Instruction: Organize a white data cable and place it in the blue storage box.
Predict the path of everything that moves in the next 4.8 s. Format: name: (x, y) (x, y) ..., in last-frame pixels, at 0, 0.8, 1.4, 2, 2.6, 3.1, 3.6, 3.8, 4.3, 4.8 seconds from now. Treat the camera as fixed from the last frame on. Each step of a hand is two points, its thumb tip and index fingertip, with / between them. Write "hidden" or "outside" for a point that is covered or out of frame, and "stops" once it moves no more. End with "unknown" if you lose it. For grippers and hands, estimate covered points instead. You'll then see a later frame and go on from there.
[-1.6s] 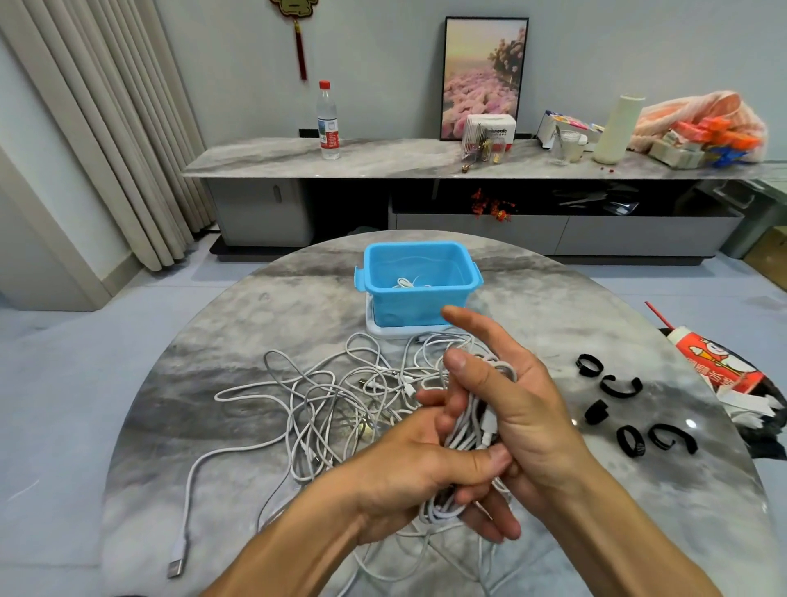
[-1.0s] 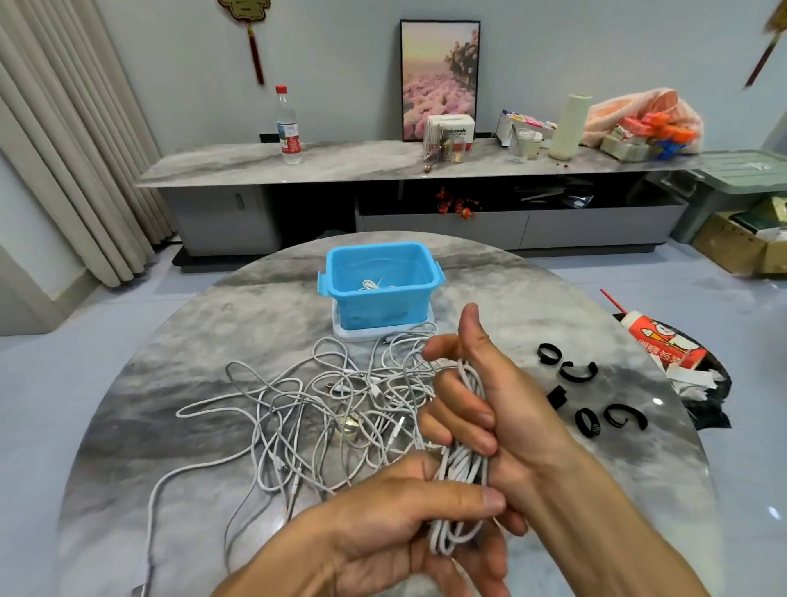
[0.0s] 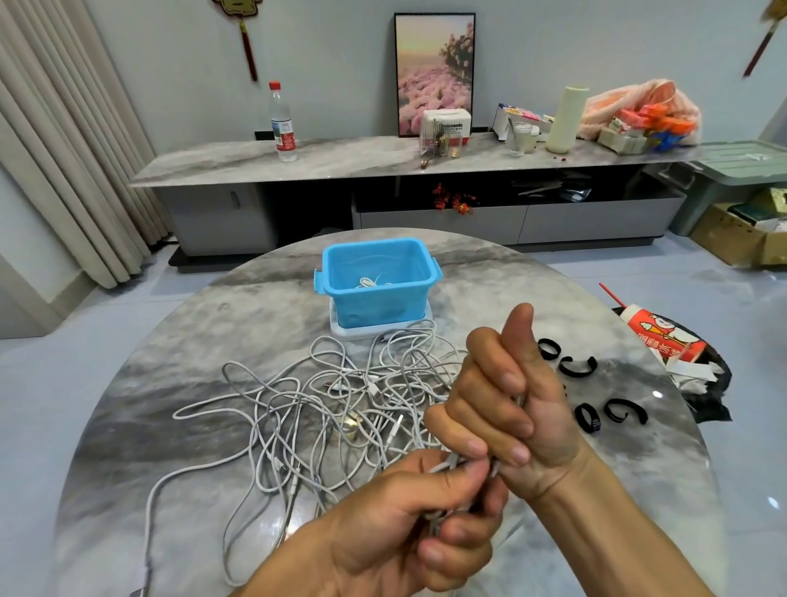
coiled white data cable: (467, 468) (474, 446) (479, 441) (416, 389) (386, 363) (372, 363) (367, 361) (372, 354) (373, 350) (382, 353)
black velcro strap: (588, 417) (588, 417) (588, 417) (591, 422) (438, 354) (400, 368) (424, 362) (421, 365) (417, 374) (407, 396)
left hand: (497, 464)/(505, 501) (497, 475)/(498, 473) (482, 441)/(496, 469) (417, 396)/(426, 416) (390, 369)/(403, 384) (378, 366)/(408, 371) (372, 367)/(389, 379) (375, 363)/(396, 378) (377, 358)/(398, 373) (384, 360)/(402, 378)
right hand: (490, 304)/(495, 378) (501, 301)/(512, 375) (505, 300)/(506, 374) (576, 406)/(602, 418) (446, 364)/(431, 363) (402, 376)/(385, 378) (424, 366)/(421, 376) (424, 378)/(419, 381) (420, 362)/(407, 379) (406, 393)/(413, 386)

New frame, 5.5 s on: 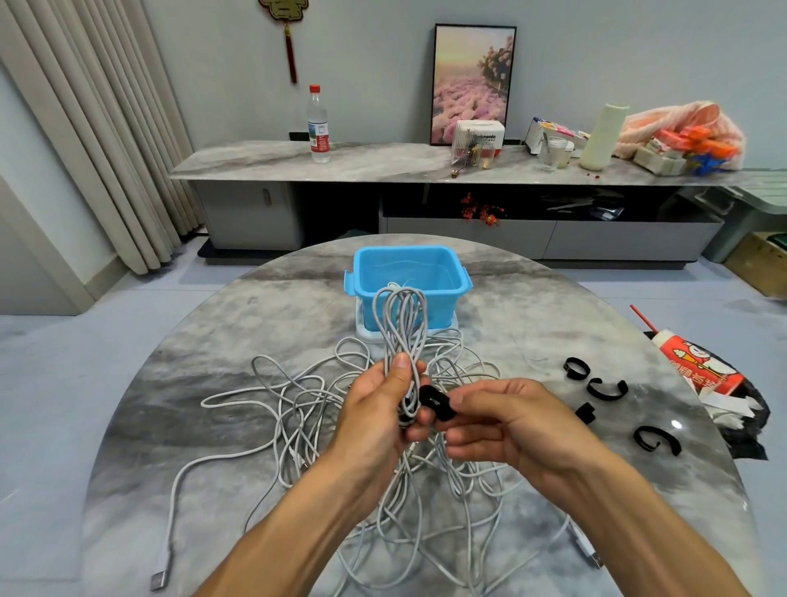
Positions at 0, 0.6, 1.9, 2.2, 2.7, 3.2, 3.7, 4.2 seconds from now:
coiled white data cable: (403, 347) (394, 343) (434, 368) (424, 355) (413, 344) (424, 352) (481, 387) (486, 398)
black velcro strap: (435, 401) (432, 391) (452, 413) (442, 408) (448, 415) (451, 429) (448, 370) (455, 389)
left hand: (407, 355)/(424, 372) (405, 356)/(421, 363) (433, 375)/(442, 395) (419, 364)/(425, 389) (414, 359)/(428, 377) (427, 364)/(439, 390) (477, 401)/(483, 430) (482, 414)/(488, 441)
right hand: (447, 408)/(438, 411) (449, 418)/(429, 405) (474, 394)/(464, 386) (469, 398)/(460, 390) (462, 382)/(447, 382) (437, 431)/(432, 432) (457, 384)/(451, 398) (459, 390)/(444, 380)

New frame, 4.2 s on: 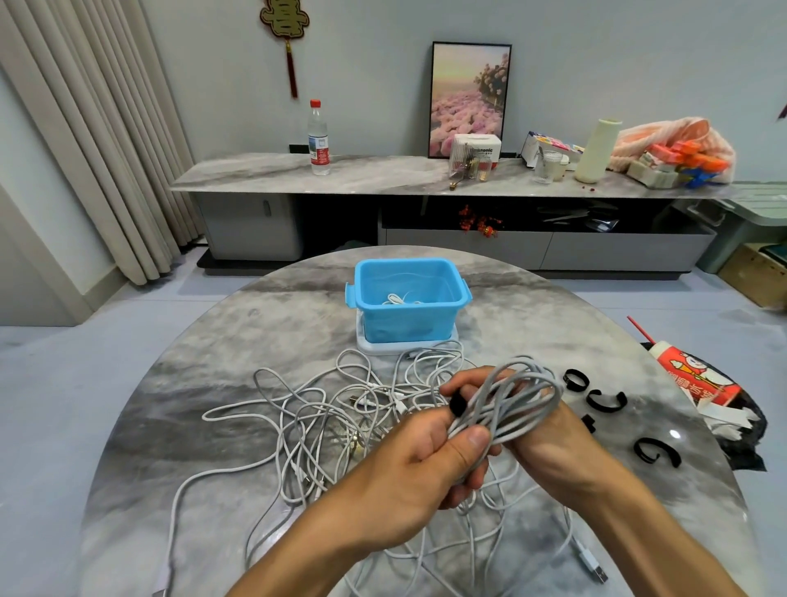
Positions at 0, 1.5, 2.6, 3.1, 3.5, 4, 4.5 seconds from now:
coiled white data cable: (489, 412) (485, 400) (421, 360) (434, 364) (466, 395) (480, 426) (491, 422)
black velcro strap: (459, 404) hidden (421, 381) (431, 387) (454, 406) (470, 427) (470, 427)
left hand: (486, 429)/(492, 455) (477, 411)/(496, 431) (416, 374)/(424, 381) (425, 383)/(438, 369) (425, 436)/(455, 412) (472, 436)/(473, 441) (478, 440)/(480, 438)
right hand: (463, 404)/(448, 394) (482, 422)/(449, 405) (441, 423)/(436, 456) (458, 424)/(451, 457) (462, 418)/(462, 441) (489, 383)/(474, 378) (468, 428)/(465, 407)

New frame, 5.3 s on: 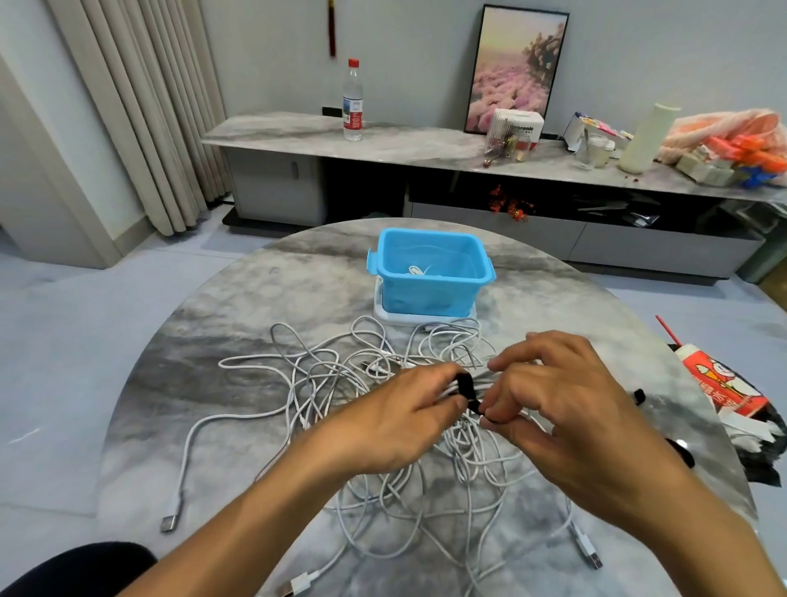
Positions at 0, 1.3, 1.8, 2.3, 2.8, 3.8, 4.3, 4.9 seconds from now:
coiled white data cable: (480, 388) (494, 409) (477, 398) (456, 346) (450, 234) (438, 270) stops
black velcro strap: (467, 390) (478, 401) (463, 401) (448, 352) (467, 245) (442, 273) stops
long white data cable: hidden hidden hidden hidden hidden (486, 538) (546, 494) (610, 441)
left hand: (465, 395)/(465, 405) (452, 407)/(504, 333) (442, 402)/(486, 347) (447, 357)/(470, 347) (379, 323)/(395, 323) (464, 430)/(461, 422) (448, 552)/(466, 519) (559, 525)/(526, 480)
right hand: (487, 428)/(502, 431) (478, 389)/(482, 379) (461, 382)/(448, 392) (451, 364)/(443, 366) (462, 252)/(460, 254) (490, 471)/(503, 457) (563, 521)/(557, 491) (632, 353)/(622, 365)

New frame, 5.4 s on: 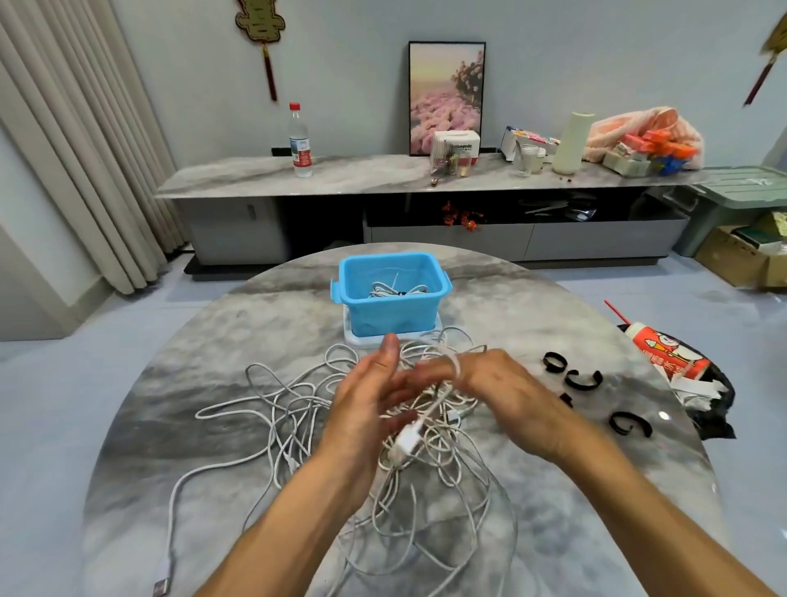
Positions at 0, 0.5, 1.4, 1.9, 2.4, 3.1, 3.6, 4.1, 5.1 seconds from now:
long white data cable: (437, 394) (427, 424) (393, 374) (484, 339) (404, 372) (505, 326) (406, 357) (456, 313) (322, 362)
left hand: (397, 338)/(417, 346) (338, 363)/(332, 346) (401, 374)/(396, 376) (409, 398)/(398, 412) (410, 374)/(412, 350) (387, 364)/(375, 397) (402, 342)/(388, 381) (408, 353)/(415, 384) (290, 299)/(320, 298)
right hand: (447, 374)/(402, 379) (478, 335)/(457, 322) (410, 383)/(392, 333) (601, 274)/(591, 298) (417, 382)/(405, 332) (608, 293)/(599, 295) (409, 367)/(401, 370) (513, 285)/(499, 289) (392, 391)/(397, 415)

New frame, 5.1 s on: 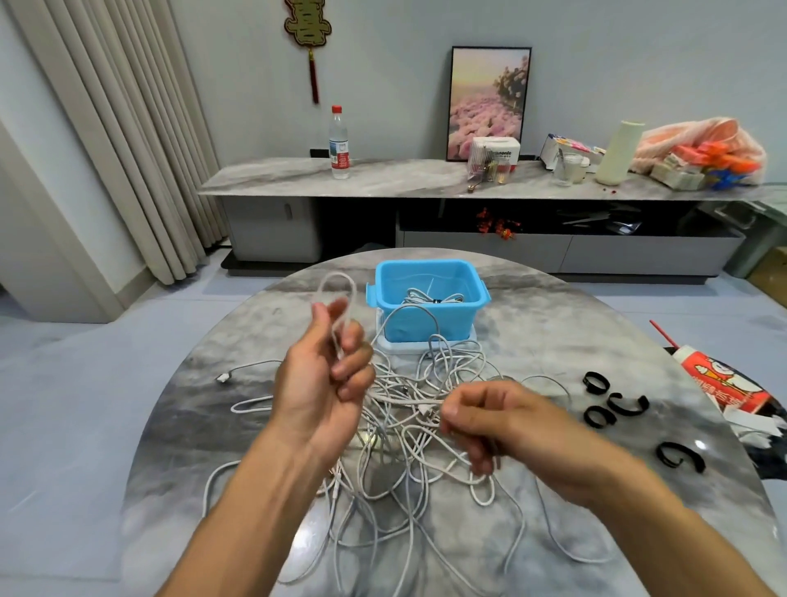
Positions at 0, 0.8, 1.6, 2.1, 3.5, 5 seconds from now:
long white data cable: (369, 369) (465, 371) (469, 404) (457, 393) (448, 367) (462, 366)
left hand: (338, 303)/(367, 303) (466, 381)/(482, 407) (475, 389)/(492, 442) (467, 391)/(455, 439) (394, 328)/(408, 362) (463, 384)/(471, 413)
right hand: (438, 405)/(443, 430) (468, 368)/(465, 375) (480, 384)/(513, 379) (471, 376)/(463, 386) (500, 360)/(505, 380) (476, 348)/(479, 351)

